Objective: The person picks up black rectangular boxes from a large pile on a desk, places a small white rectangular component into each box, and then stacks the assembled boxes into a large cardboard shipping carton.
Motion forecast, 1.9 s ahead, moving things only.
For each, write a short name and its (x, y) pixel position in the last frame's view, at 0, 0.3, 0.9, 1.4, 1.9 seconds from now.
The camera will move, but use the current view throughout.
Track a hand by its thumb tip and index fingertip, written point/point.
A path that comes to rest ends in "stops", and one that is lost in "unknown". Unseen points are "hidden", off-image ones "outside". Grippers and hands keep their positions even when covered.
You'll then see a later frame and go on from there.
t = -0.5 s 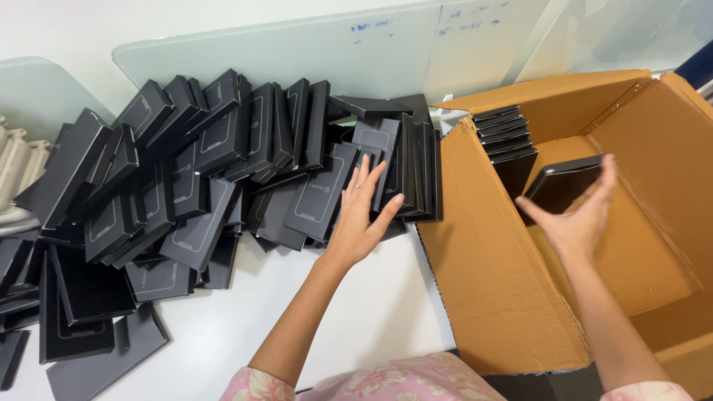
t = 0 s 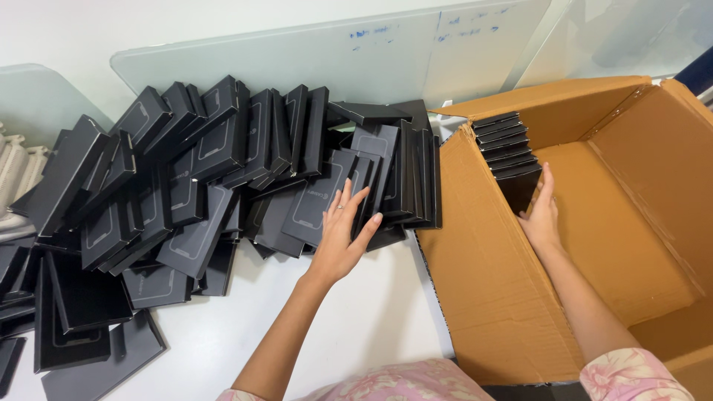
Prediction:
black rectangular box: (317, 195) (317, 195) (327, 201) (335, 198) (392, 203)
left hand: (378, 219)/(366, 190) (360, 219)/(345, 193) (343, 248)/(296, 216) (347, 245)/(307, 219) (386, 269)/(351, 205)
right hand: (502, 211)/(548, 163) (511, 206)/(563, 160) (414, 219)/(417, 198) (371, 262)/(370, 244) (408, 214)/(445, 191)

